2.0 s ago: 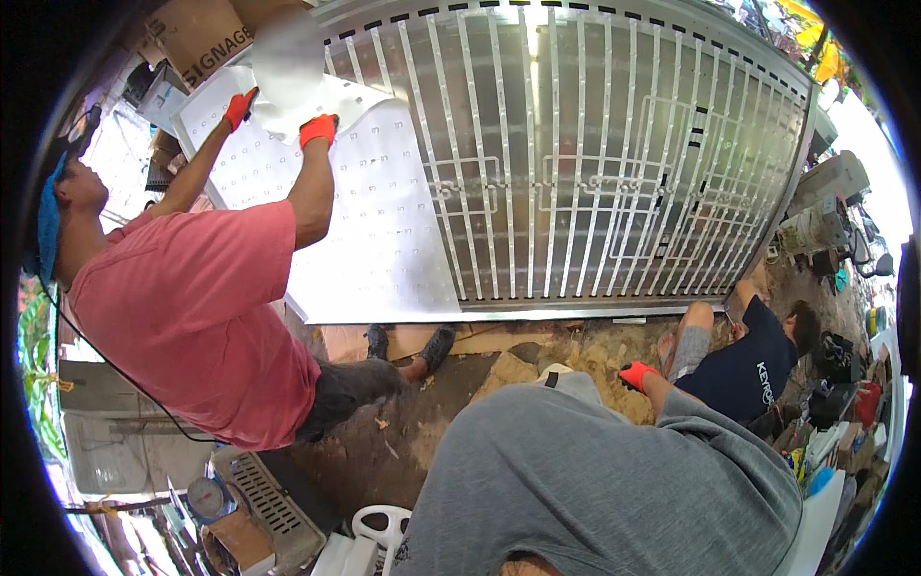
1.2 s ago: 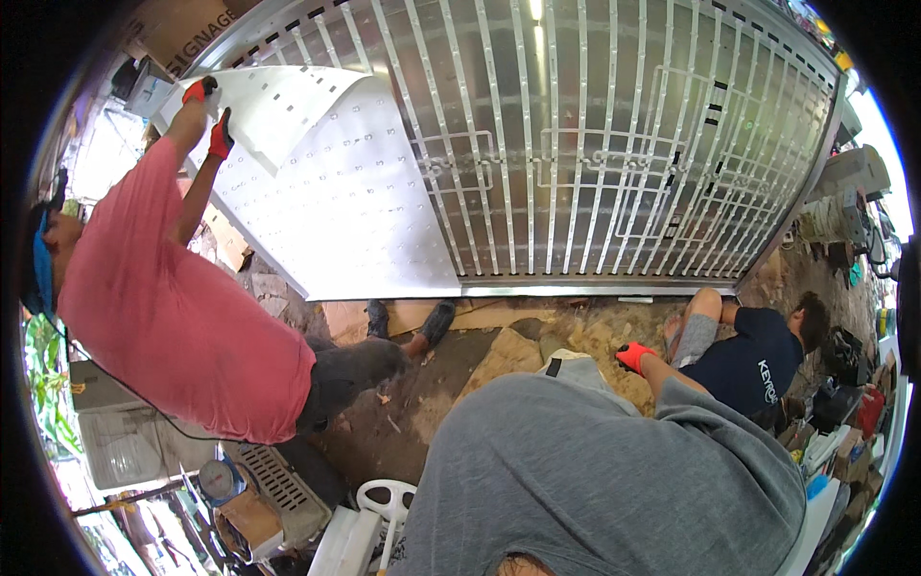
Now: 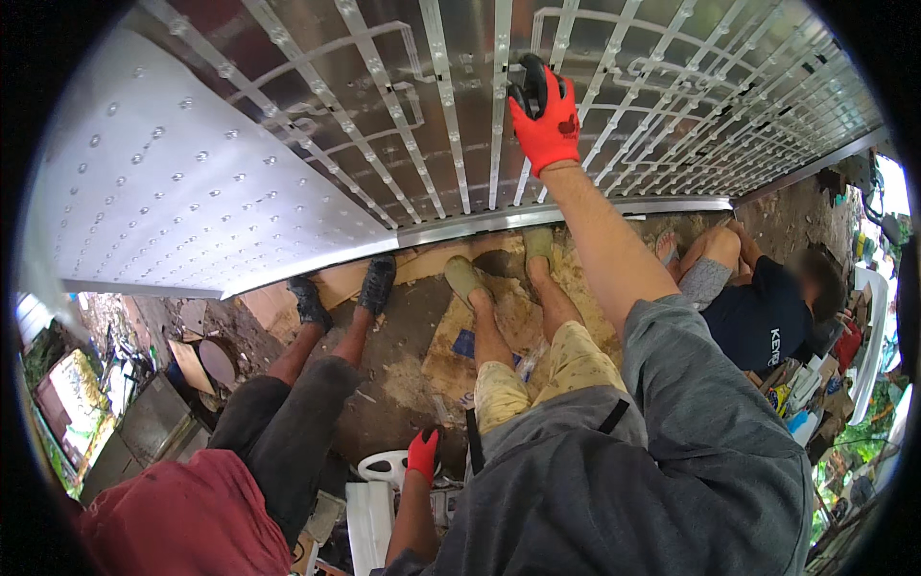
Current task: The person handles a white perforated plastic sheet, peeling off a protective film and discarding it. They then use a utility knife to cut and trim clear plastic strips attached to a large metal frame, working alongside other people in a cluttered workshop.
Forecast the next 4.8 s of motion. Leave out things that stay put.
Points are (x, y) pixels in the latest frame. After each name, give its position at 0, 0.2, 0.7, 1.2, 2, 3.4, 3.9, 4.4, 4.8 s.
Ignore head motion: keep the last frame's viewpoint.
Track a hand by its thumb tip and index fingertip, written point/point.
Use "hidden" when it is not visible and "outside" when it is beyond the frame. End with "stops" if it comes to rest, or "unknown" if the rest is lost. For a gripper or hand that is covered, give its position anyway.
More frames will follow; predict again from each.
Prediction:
left hand: (429, 431)/(430, 429) (443, 424)/(444, 420) (445, 405)/(452, 401) (449, 400)/(456, 397) (465, 112)/(426, 127) (422, 411)/(412, 412) (396, 448)/(392, 443) (446, 449)/(440, 449) (433, 432)/(424, 434)
right hand: (515, 98)/(538, 65) (513, 94)/(535, 64) (513, 92)/(537, 64) (523, 98)/(544, 73) (524, 151)/(539, 118) (580, 309)/(589, 302) (552, 305)/(554, 282) (586, 288)/(594, 268) (611, 290)/(619, 275)

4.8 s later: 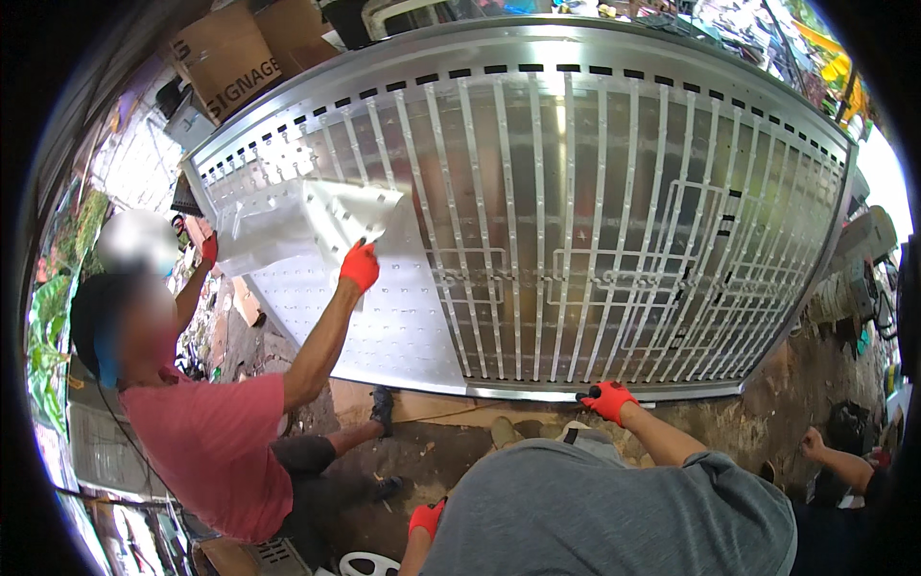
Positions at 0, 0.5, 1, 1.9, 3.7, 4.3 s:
left hand: (443, 502)/(433, 509) (441, 488)/(432, 490) (449, 498)/(446, 510) (437, 490)/(439, 491) (654, 429)/(639, 424) (763, 535)/(766, 528)
right hand: (584, 402)/(594, 399) (599, 404)/(603, 395) (594, 386)/(597, 383) (527, 411)/(527, 408) (652, 564)/(646, 563) (721, 568)/outside

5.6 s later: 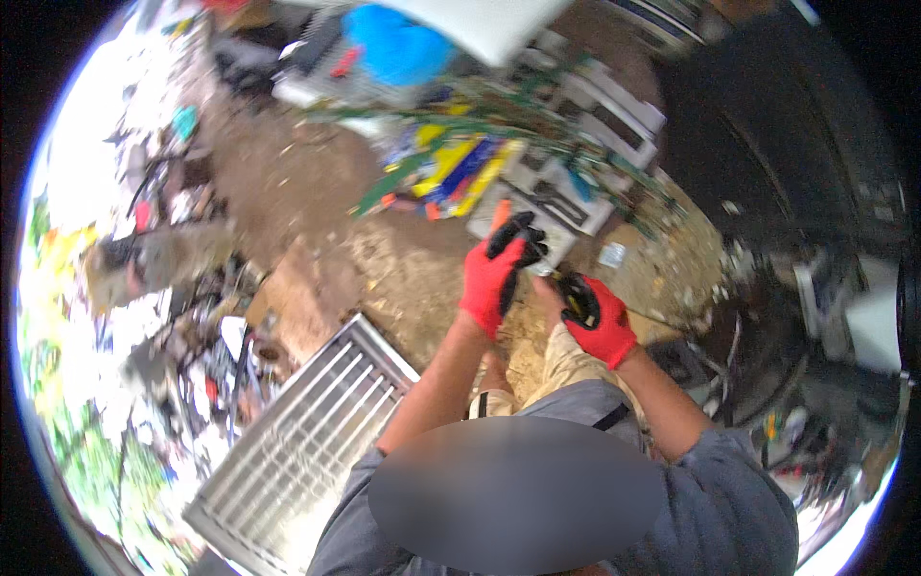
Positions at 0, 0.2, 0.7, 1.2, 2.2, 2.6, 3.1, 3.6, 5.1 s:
black and yellow screwdriver: (571, 300) (541, 306) (426, 418) (396, 464) (302, 390) (331, 375) (389, 413) (443, 443) (368, 551)
left hand: (522, 236)/(528, 220) (454, 285)/(457, 263) (388, 490)/(377, 478) (385, 519)/(375, 511) (372, 462)/(386, 456) (486, 449)/(497, 440) (518, 465)/(531, 453) (567, 479)/(572, 469) outside
right hand: (569, 319)/(578, 279) (542, 333)/(534, 287) (426, 453)/(402, 446) (389, 496)/(378, 493) (287, 421)/(290, 423) (320, 410)/(331, 412) (391, 413)/(395, 406) (442, 476)/(443, 469) (385, 569)/(372, 566)

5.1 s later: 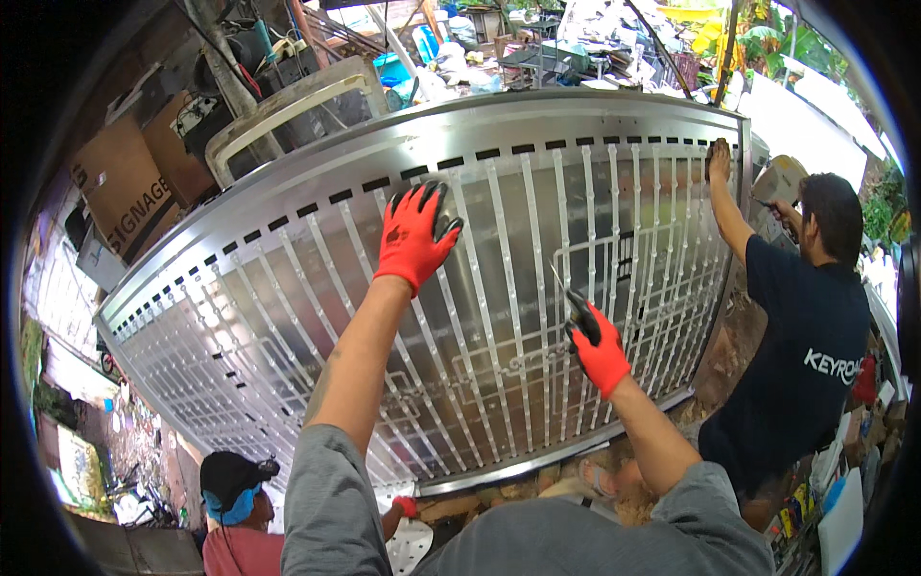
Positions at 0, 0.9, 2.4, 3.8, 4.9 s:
black and yellow screwdriver: (574, 302) (512, 190) (513, 191) (505, 180) (583, 391)
left hand: (454, 228)/(440, 187) (476, 183)/(460, 146) unknown
right hand: (572, 333)/(577, 304) (513, 215)/(517, 197) (514, 216)/(516, 203) (507, 203)/(511, 185) (579, 404)/(581, 389)

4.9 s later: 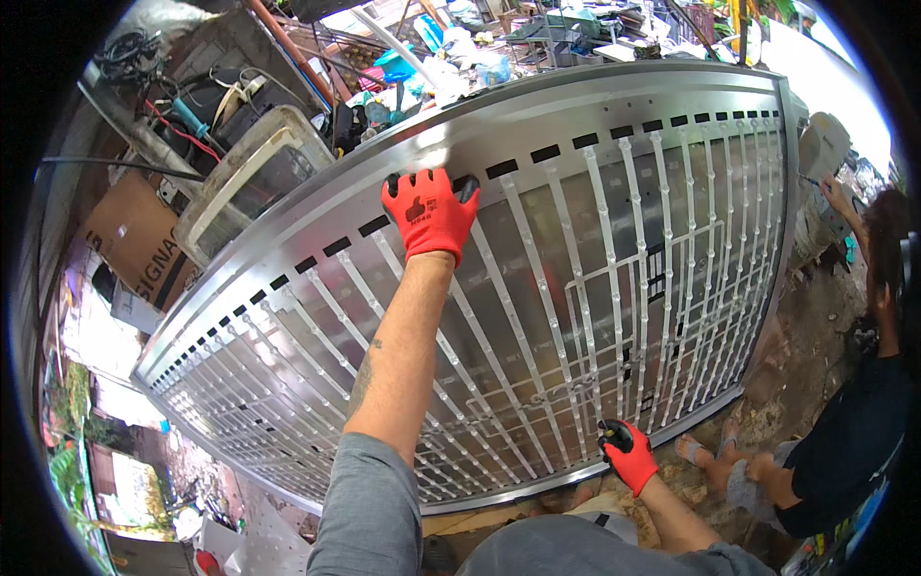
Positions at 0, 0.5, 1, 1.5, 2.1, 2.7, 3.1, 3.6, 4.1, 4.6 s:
black and yellow screwdriver: (607, 432) (614, 427) (624, 420) (527, 276) (522, 222) (523, 200) (522, 195) (522, 199) stops
left hand: (472, 189)/(443, 170) (459, 192)/(447, 188) (439, 202)/(433, 188) (441, 200)/(430, 192) (435, 367)/(428, 358) (473, 541)/(467, 537) (480, 350)/(446, 314) (455, 252)/(419, 206) (450, 248)/(417, 198) (448, 242)/(418, 194)
right hand: (602, 447)/(606, 428) (611, 445)/(613, 425) (614, 437)/(627, 413) (521, 290)/(530, 259) (529, 236)/(526, 212) (541, 208)/(530, 191) (541, 201)/(530, 194) (541, 213)/(533, 200) (538, 218)/(529, 206) (547, 213)/(524, 200)

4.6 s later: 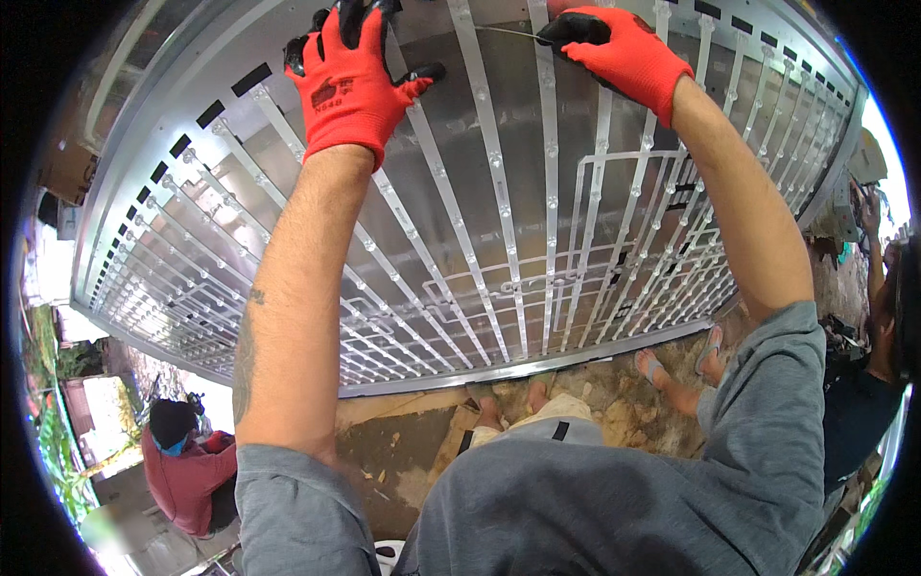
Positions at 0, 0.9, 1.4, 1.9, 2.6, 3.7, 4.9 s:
black and yellow screwdriver: (544, 36) (546, 222) (549, 301) (553, 321) (546, 317) (529, 320) (522, 304)
right hand: (583, 59)/(551, 33) (547, 241)/(548, 213) (545, 314)/(543, 293) (544, 328)/(547, 320) (544, 325)/(545, 311) (529, 332)/(531, 317) (507, 301)/(520, 291)

